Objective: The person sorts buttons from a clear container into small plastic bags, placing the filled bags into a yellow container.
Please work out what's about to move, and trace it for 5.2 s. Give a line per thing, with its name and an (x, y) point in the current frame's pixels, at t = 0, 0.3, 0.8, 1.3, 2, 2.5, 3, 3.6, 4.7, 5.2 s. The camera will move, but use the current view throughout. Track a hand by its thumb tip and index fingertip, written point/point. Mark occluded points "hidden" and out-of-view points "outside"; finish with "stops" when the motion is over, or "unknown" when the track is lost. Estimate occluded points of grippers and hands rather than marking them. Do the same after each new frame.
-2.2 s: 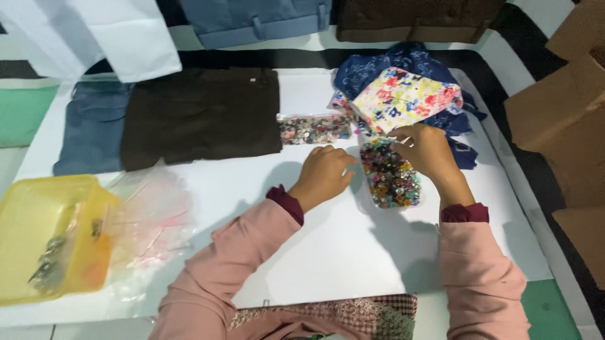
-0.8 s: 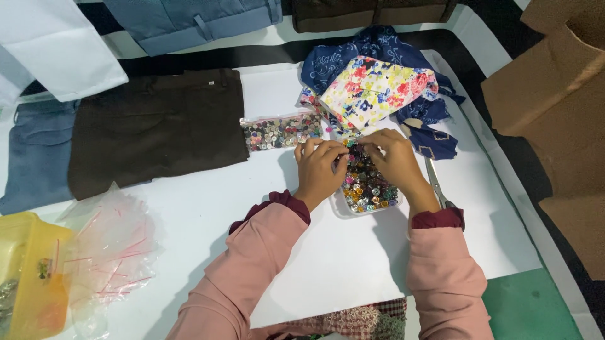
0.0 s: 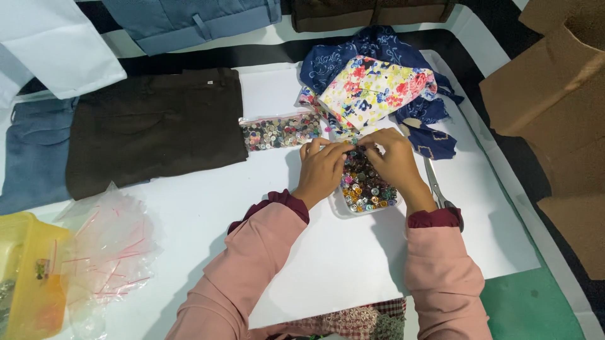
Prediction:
turquoise button: hidden hidden hidden hidden hidden hidden hidden (342, 147) (289, 162) (264, 175)
turquoise button: hidden hidden hidden hidden hidden hidden hidden (350, 145) hidden (270, 172)
left hand: (344, 155)/(353, 148) (349, 155)/(355, 149) (351, 156)/(353, 149) (353, 156)/(354, 150) (354, 155)/(356, 149) (344, 146)/(344, 140) (347, 147)/(346, 143) (346, 147)/(345, 143) (289, 166)/(285, 162) (266, 178)/(261, 175)
right hand: (370, 148)/(360, 143) (368, 144)/(356, 136) (371, 145)/(363, 139) (371, 148)/(365, 141) (372, 148)/(367, 144) (358, 144)/(349, 139) (357, 147)/(353, 141) (356, 147)/(356, 142) (338, 151)/(334, 142) (276, 175)/(272, 167)

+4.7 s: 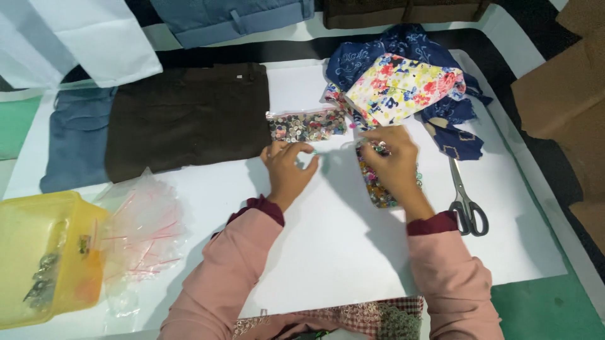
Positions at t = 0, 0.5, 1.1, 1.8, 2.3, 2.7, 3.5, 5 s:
turquoise button: (314, 154) (288, 165) stops
left hand: (314, 158)/(310, 153) (289, 169)/(285, 166) (292, 172)/(286, 157) (360, 180)/(365, 174) (386, 177)/(390, 170) (387, 175)/(392, 170) (387, 173)/(389, 169) (288, 175)/(288, 166)
right hand: (365, 144)/(361, 134) (300, 166)/(296, 158) (303, 170)/(295, 161) (429, 172)/(421, 166) (423, 175)/(415, 164) (423, 181)/(417, 169) (415, 179)/(411, 165) (327, 178)/(318, 170)

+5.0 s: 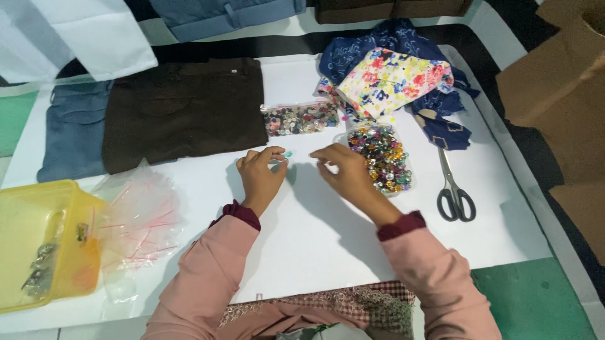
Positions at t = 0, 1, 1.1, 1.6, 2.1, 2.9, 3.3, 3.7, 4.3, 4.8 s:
turquoise button: (311, 156) hidden hidden (290, 161) stops
turquoise button: hidden hidden hidden hidden hidden (297, 158) (289, 163) (285, 166) (289, 167) (292, 168)
left hand: (282, 163)/(282, 154) (303, 171)/(307, 160) (324, 177)/(329, 169) (386, 196)/(389, 189) (388, 193)/(389, 189) (284, 166)/(285, 156) (276, 172)/(273, 160) (279, 173)/(277, 155) (303, 175)/(305, 163) (387, 186)/(390, 179)
right hand: (320, 165)/(311, 156) (321, 163)/(315, 150) (354, 164)/(349, 151) (409, 185)/(401, 175) (405, 181)/(401, 176) (305, 161)/(300, 155) (296, 164)/(293, 160) (294, 167)/(291, 163) (325, 160)/(323, 155) (413, 183)/(411, 175)

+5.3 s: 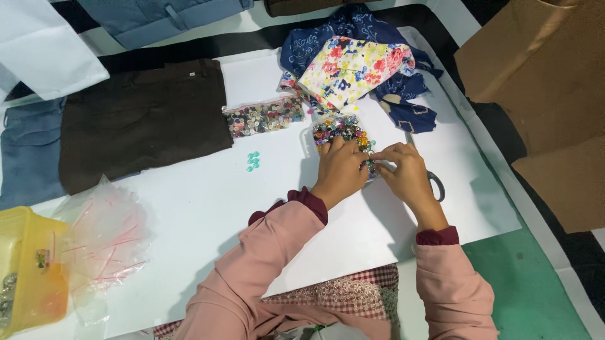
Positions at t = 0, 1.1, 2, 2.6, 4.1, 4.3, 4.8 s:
turquoise button: hidden (314, 157) (252, 172) (249, 172) stops
turquoise button: hidden (364, 164) (259, 172) stops
left hand: (363, 166)/(365, 161) (312, 162)/(310, 155) (247, 178)/(247, 173) (240, 179)/(239, 166) (96, 224)/(83, 211) stops
right hand: (379, 166)/(374, 157) (369, 169)/(365, 163) (260, 173)/(257, 169) (261, 166)/(256, 160) (107, 192)/(104, 192) (105, 195)/(102, 194) (103, 193)/(99, 190)

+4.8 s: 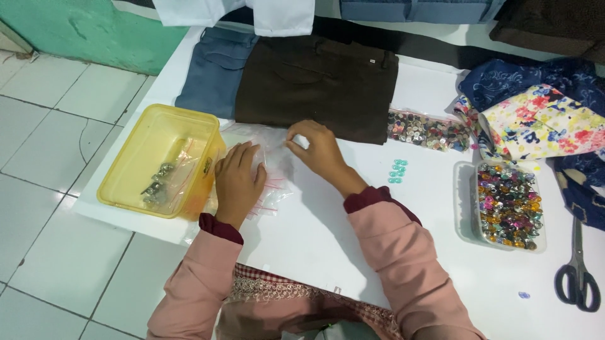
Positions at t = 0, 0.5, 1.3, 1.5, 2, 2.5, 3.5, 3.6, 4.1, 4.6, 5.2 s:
small clear zip bag: (268, 149) (353, 148) (363, 146) (366, 151) (380, 159) stops
left hand: (262, 164)/(259, 146) (352, 179)/(320, 135) (368, 144)/(358, 147) (370, 147)/(360, 150) (395, 174)/(382, 130) (393, 172)/(392, 145) (394, 165)/(389, 140) (393, 165)/(388, 140) (392, 163)/(381, 142) (390, 164)/(384, 139) (393, 165)/(386, 139)
right hand: (286, 142)/(287, 139) (377, 132)/(377, 125) (384, 143)/(383, 133) (381, 149)/(380, 146) (390, 160)/(381, 157) (387, 162)/(385, 157) (400, 159)/(394, 157) (401, 159)/(394, 157) (389, 144)/(391, 134) (407, 146)/(406, 137) (400, 167)/(393, 165)

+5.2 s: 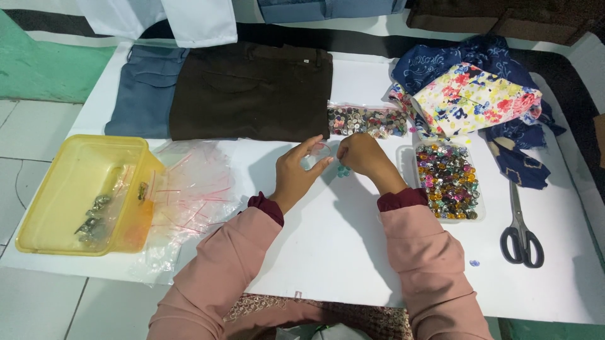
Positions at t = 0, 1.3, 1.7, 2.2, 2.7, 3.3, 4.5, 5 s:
right hand: (346, 160)/(339, 159) (350, 176)/(344, 166) (348, 174)/(344, 167) (347, 156)/(347, 149) (330, 155)/(323, 145) (338, 158)/(343, 153) (322, 138)/(321, 131) (315, 156)/(319, 151)

